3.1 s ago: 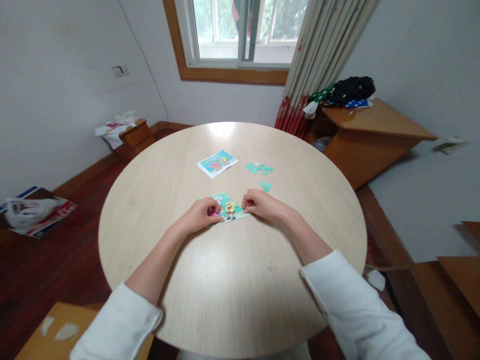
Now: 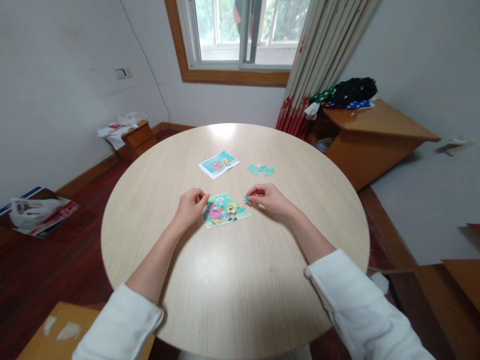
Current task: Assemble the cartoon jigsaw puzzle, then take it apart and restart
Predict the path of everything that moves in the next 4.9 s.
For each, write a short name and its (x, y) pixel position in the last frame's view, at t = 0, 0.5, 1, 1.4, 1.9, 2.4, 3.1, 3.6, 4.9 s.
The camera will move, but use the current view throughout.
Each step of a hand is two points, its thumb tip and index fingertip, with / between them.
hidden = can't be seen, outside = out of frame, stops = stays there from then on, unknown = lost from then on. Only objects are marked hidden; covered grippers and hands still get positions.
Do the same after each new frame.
turquoise jigsaw piece: (247, 199) (223, 207) (203, 219) stops
left hand: (207, 195)/(205, 202) (225, 212)/(225, 208) (205, 220)/(201, 219) (206, 218)/(201, 219) (202, 218)/(207, 217) (204, 220)/(205, 218) (204, 221)/(205, 218) (205, 220)/(203, 220) (201, 199)/(199, 200)
right hand: (246, 200)/(247, 198) (224, 211)/(224, 207) (230, 207)/(229, 207) (230, 207)/(229, 208) (230, 208)/(228, 209) (231, 207)/(229, 209) (230, 208)/(228, 211) (231, 208)/(228, 211) (280, 180)/(276, 179)

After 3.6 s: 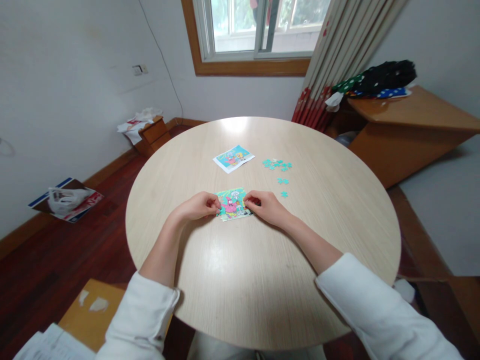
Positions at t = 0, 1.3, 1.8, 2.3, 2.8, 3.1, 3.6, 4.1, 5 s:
partly assembled cartoon jigsaw puzzle: (233, 204) (233, 204) (239, 205) (242, 208) (246, 213) stops
turquoise jigsaw piece: hidden (284, 169) (287, 168) (291, 175) (292, 177) (291, 176) (278, 175) (262, 195) (258, 198)
left hand: (220, 213)/(218, 213) (216, 192)/(214, 194) (221, 198)/(220, 194) (222, 199)/(223, 196) (227, 201)/(227, 197) (227, 200)/(225, 196) (224, 195)/(224, 196) stops
right hand: (246, 203)/(243, 205) (297, 176)/(293, 175) (285, 176)/(283, 168) (288, 175)/(289, 174) (295, 173)/(292, 172) (290, 178)/(290, 175) (276, 177)/(275, 178) (263, 193)/(262, 194) (260, 196)/(255, 198)

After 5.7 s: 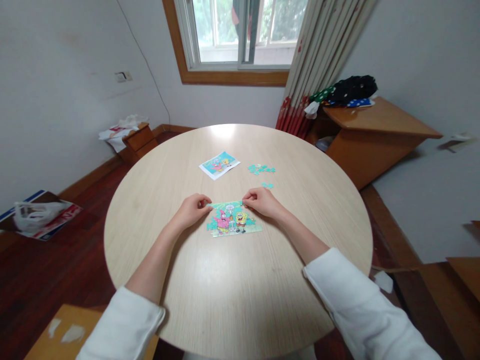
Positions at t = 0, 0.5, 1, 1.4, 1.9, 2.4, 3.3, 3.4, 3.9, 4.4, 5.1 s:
turquoise jigsaw piece: (241, 202) (242, 202) (242, 203) (242, 203) (230, 202) (219, 206) (213, 213) (214, 213) (214, 213) (213, 210) (211, 207)
left hand: (212, 207)/(211, 205) (212, 208)/(211, 205) (213, 207)/(211, 205) (212, 206)/(211, 206) (216, 202)/(216, 202) (224, 206)/(220, 204) (215, 210)/(216, 212) (216, 209)/(217, 211) (216, 209)/(217, 211) (216, 213)/(213, 209) (195, 187)/(189, 199)
right hand: (243, 202)/(243, 204) (243, 201)/(242, 203) (243, 203)/(243, 204) (243, 204)/(243, 205) (232, 203)/(226, 203) (219, 213)/(221, 211) (228, 209)/(226, 209) (228, 210)/(226, 209) (228, 210)/(225, 210) (228, 210)/(225, 209) (283, 179)/(279, 177)

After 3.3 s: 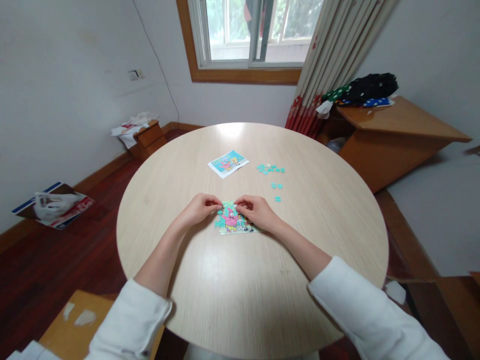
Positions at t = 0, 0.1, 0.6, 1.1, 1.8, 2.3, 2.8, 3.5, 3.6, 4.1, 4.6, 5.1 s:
left hand: (222, 208)/(223, 210) (223, 207)/(224, 209) (224, 207)/(224, 209) (223, 211)/(220, 207) (203, 185)/(198, 196) stops
right hand: (236, 208)/(233, 207) (236, 209)/(233, 208) (235, 209)/(233, 208) (235, 209)/(232, 208) (292, 180)/(288, 178) (277, 187)/(279, 187) (280, 186)/(280, 185) (286, 185)/(279, 183) (285, 183)/(278, 182) (266, 178)/(265, 174) (267, 182)/(268, 181) (269, 181)/(265, 176)

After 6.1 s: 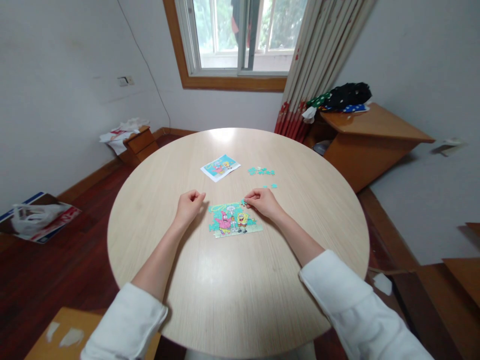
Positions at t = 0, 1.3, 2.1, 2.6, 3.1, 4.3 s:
turquoise jigsaw piece: hidden hidden (265, 177) (253, 179) (257, 181) (246, 188)
left hand: (205, 194)/(198, 204) (216, 207)/(208, 211) (215, 204)/(207, 209) stops
right hand: (243, 201)/(245, 201) (245, 203)/(245, 206) (266, 180)/(263, 173) (252, 181)/(249, 181) (255, 182)/(255, 181) (245, 188)/(245, 184)

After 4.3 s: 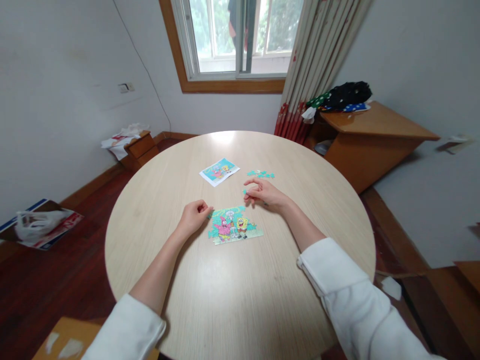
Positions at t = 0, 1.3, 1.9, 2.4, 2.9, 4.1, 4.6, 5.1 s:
turquoise jigsaw piece: (245, 192) (243, 213) (243, 214) hidden hidden hidden hidden hidden
turquoise jigsaw piece: hidden hidden hidden (263, 176) (264, 181) (269, 181) (273, 190) (273, 190)
right hand: (244, 193)/(244, 189) (242, 218)/(241, 215) (242, 199)/(249, 198) (263, 182)/(260, 175) (262, 182)/(263, 183) (270, 174)/(267, 172) (281, 179)/(279, 176) (275, 180)/(270, 180)

